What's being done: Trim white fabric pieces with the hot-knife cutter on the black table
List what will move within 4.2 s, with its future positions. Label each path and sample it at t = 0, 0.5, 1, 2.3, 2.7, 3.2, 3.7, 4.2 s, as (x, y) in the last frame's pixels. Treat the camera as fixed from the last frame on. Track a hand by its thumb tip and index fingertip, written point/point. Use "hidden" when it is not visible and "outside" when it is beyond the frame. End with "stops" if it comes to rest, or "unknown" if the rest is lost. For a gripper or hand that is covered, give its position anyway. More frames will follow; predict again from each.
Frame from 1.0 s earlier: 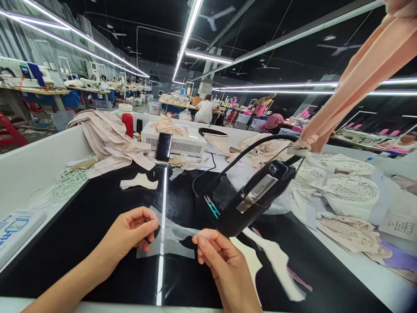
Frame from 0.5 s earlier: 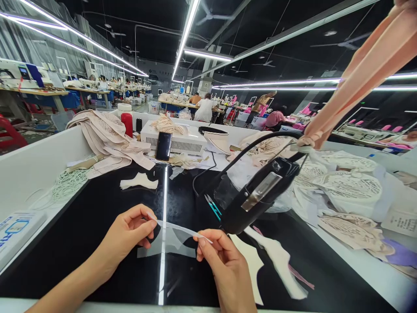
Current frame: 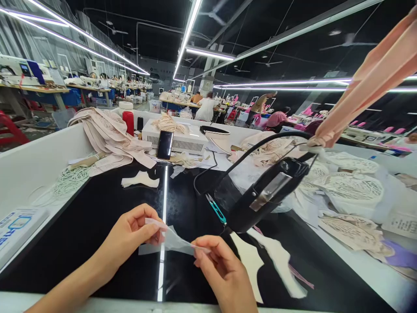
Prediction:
translucent white fabric piece: (175, 239) (163, 250) (176, 246) (168, 239) (167, 240) (167, 239) (166, 238) (169, 233)
left hand: (165, 220)/(160, 227) (167, 242)/(167, 244) (177, 247)/(173, 245) (160, 234)/(156, 244) (160, 235)/(156, 245) (158, 236)/(155, 244) (160, 233)/(162, 235) (170, 244)/(174, 240)
right hand: (196, 246)/(194, 246) (159, 269)/(166, 242) (183, 235)/(177, 243) (176, 235)/(170, 239) (176, 237)/(172, 242) (177, 235)/(174, 244) (178, 238)/(173, 246) (181, 242)/(173, 246)

